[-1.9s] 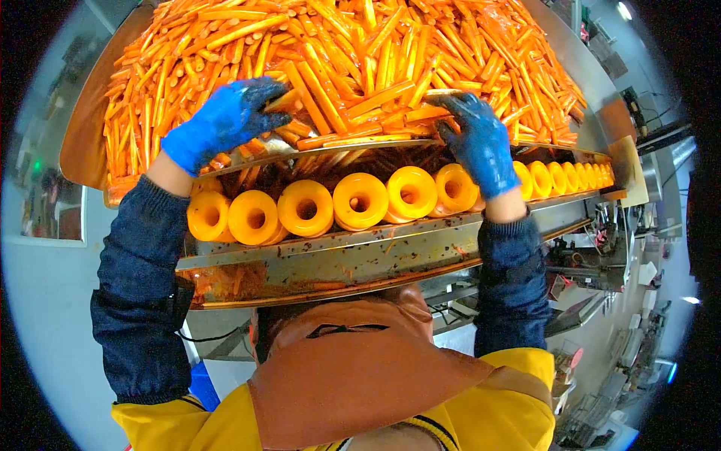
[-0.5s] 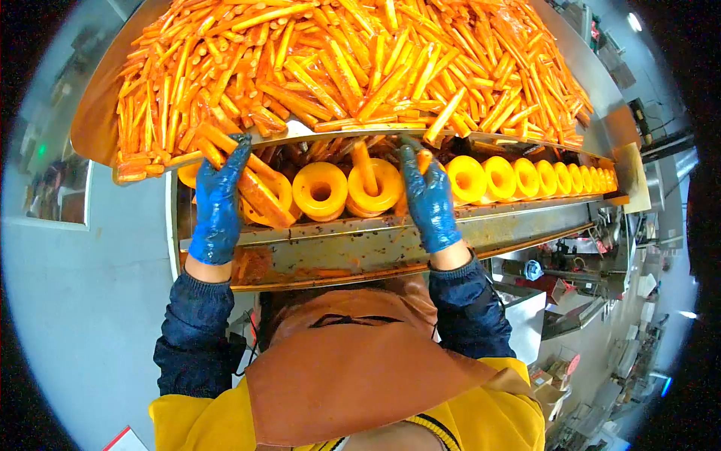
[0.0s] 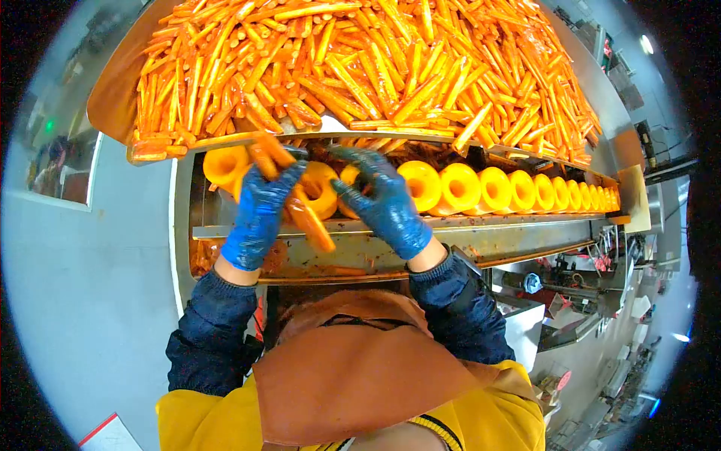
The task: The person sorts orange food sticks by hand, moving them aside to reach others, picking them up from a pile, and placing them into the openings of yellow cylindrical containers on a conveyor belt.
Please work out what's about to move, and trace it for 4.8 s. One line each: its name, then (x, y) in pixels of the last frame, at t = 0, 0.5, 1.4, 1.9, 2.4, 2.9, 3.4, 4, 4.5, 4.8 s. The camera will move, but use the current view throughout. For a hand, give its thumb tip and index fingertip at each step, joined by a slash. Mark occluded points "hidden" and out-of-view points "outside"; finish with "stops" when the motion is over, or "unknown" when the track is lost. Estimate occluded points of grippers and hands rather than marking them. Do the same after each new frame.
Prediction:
bunch of orange food sticks: (291, 189) (284, 175) hidden hidden hidden hidden hidden hidden hidden hidden
orange food stick: (310, 220) (365, 185) hidden hidden hidden hidden hidden hidden hidden hidden
bunch of orange food sticks: hidden hidden hidden (457, 82) (488, 53) (388, 164) (380, 175) (346, 164) hidden hidden
left hand: (298, 169)/(293, 161) (287, 163)/(288, 147) (278, 165)/(275, 137) (255, 108)/(260, 89) stops
right hand: (332, 187)/(335, 156) (347, 187)/(355, 165) (486, 146)/(481, 127) (469, 100)/(453, 75) (471, 64)/(480, 55) (389, 162)/(384, 149) (375, 163)/(373, 153) (313, 153)/(308, 139) (386, 129)/(389, 97) (408, 137)/(407, 108)

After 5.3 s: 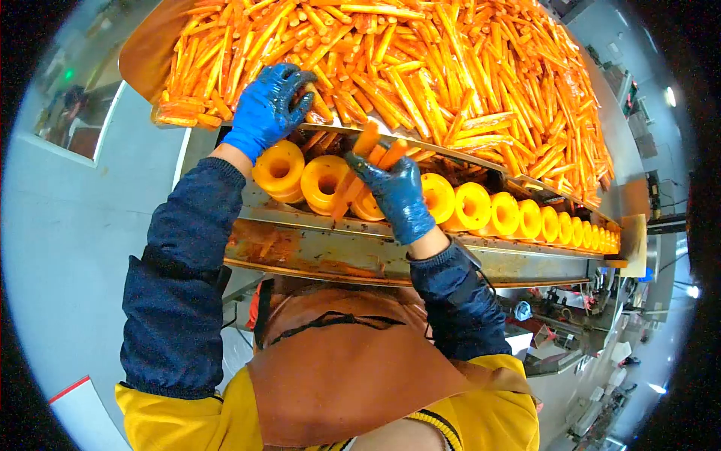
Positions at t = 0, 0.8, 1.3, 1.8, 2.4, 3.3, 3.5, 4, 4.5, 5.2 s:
bunch of orange food sticks: (367, 167) (299, 162) hidden hidden hidden hidden hidden hidden hidden hidden
bunch of orange food sticks: (482, 131) (482, 131) (477, 128) (500, 123) (416, 164) (431, 178) (400, 171) (333, 176) hidden hidden
orange food stick: hidden hidden hidden hidden hidden (463, 145) (463, 145) (463, 145) (482, 129) (404, 170)
right hand: (351, 156)/(359, 152) (281, 172)/(288, 145) (481, 132)/(472, 110) (494, 127)/(505, 111) (398, 161)/(404, 145) (421, 170)/(417, 157) (382, 178)/(378, 164) (329, 180)/(333, 157) (479, 142)/(472, 126) (379, 169)/(382, 158)

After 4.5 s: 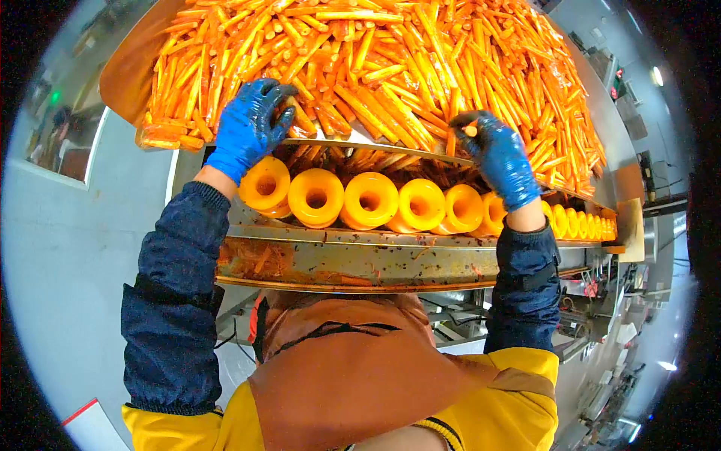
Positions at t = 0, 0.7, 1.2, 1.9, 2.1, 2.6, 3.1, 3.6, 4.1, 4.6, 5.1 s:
orange food stick: (469, 131) (390, 181) hidden hidden hidden hidden hidden hidden hidden hidden hidden
bunch of orange food sticks: hidden hidden hidden (504, 140) (504, 153) (386, 183) (337, 177) hidden hidden hidden hidden
bunch of orange food sticks: hidden hidden hidden hidden hidden hidden hidden (447, 86) (452, 58) (435, 180) (399, 174)
right hand: (467, 144)/(458, 128) (365, 180)/(367, 168) (480, 144)/(489, 128) (494, 139)/(517, 136) (494, 139)/(489, 134) (372, 182)/(375, 166) (306, 186)/(311, 162) (425, 97)/(447, 76) (441, 76)/(454, 64) (425, 173)/(429, 160) (383, 168)/(387, 142)

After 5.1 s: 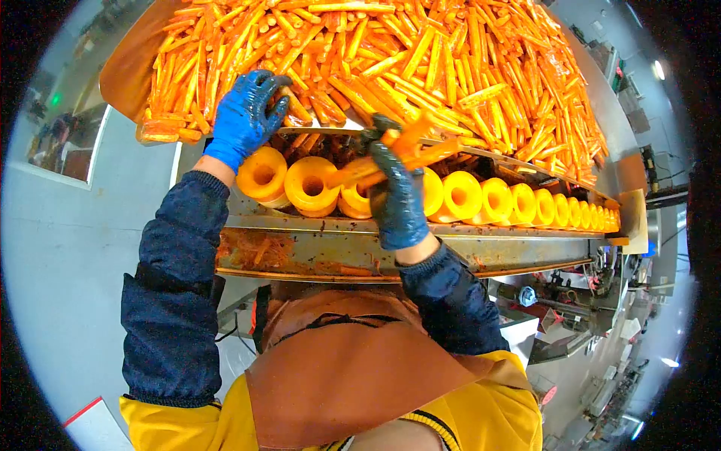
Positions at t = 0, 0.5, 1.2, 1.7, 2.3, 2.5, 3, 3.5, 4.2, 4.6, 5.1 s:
bunch of orange food sticks: (392, 158) (401, 175) (399, 160) (382, 166) (472, 177) (460, 171) hidden hidden hidden hidden hidden
bunch of orange food sticks: hidden hidden hidden hidden (470, 122) (470, 122) (470, 122) (458, 114) (444, 104) (476, 89) (481, 188)
right hand: (375, 152)/(380, 127) (393, 171)/(393, 156) (368, 160)/(370, 131) (346, 156)/(347, 125) (453, 175)/(451, 169) (442, 172)/(436, 166) (399, 170)/(403, 154) (457, 129)/(454, 107) (450, 112)/(447, 105) (475, 104)/(483, 92) (464, 193)/(465, 179)

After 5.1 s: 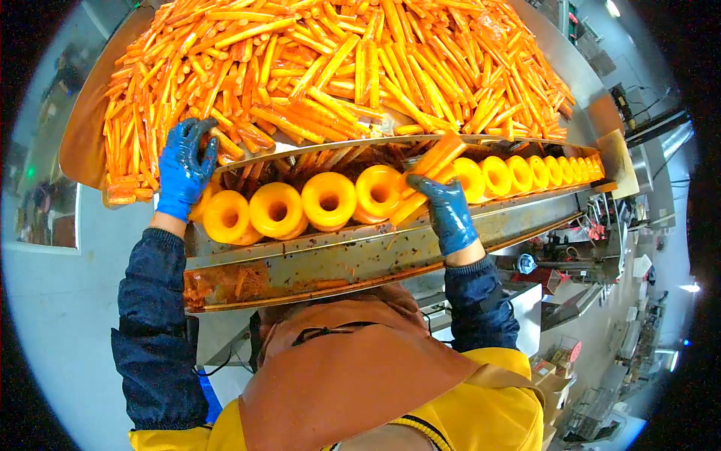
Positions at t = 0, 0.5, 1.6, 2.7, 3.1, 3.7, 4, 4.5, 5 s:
bunch of orange food sticks: (428, 176) (455, 190) hidden hidden hidden hidden hidden hidden hidden
bunch of orange food sticks: (315, 117) (315, 117) (332, 113) (256, 142) (247, 175) (249, 186) (247, 180) (210, 207) (206, 205)
bunch of orange food sticks: hidden hidden (404, 101) (461, 172) (412, 158) hidden hidden hidden hidden
left hand: (212, 139)/(210, 122) (212, 139)/(212, 121) (325, 120)/(343, 102) (253, 136)/(259, 119) (246, 164)/(243, 148) (279, 193)/(269, 174) (269, 188)/(257, 174) (224, 197)/(223, 186) (232, 200)/(236, 181)
right hand: (412, 185)/(411, 170) (445, 174)/(443, 164) (413, 116)/(411, 95) (435, 165)/(444, 158) (394, 167)/(400, 166) (307, 187)/(303, 158) (325, 199)/(333, 166) (362, 177)/(364, 155) (396, 98)/(399, 87)

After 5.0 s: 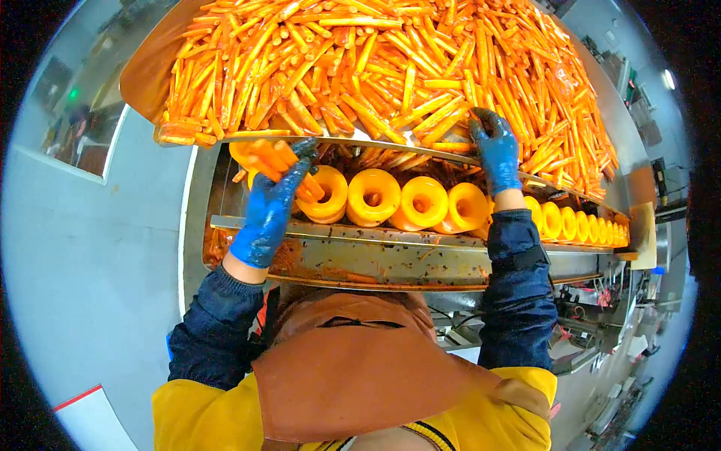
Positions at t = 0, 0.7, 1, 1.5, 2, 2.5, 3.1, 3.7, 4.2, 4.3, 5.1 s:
bunch of orange food sticks: (279, 167) (266, 174) (240, 168) hidden hidden hidden hidden hidden hidden hidden hidden
bunch of orange food sticks: hidden hidden hidden hidden (292, 27) (296, 32) (299, 4) (334, 66) (381, 148) (386, 152) (399, 152)
left hand: (308, 169)/(313, 153) (296, 175)/(298, 154) (274, 157)/(272, 140) (274, 111)/(240, 61) (254, 124)/(223, 69) (279, 55)/(285, 10) (292, 9)/outside (360, 70)/(340, 18) (399, 150)/(358, 86) (395, 164)/(368, 103) (406, 174)/(411, 153)
right hand: (473, 122)/(476, 113) (470, 123)/(476, 113) (471, 124)/(475, 114) (472, 122)/(477, 114) (368, 98)/(359, 46) (335, 42)/(313, 17) (452, 40)/(456, 25) (411, 156)/(409, 130) (433, 186)/(440, 177) (428, 195)/(443, 177) (427, 194)/(448, 160)

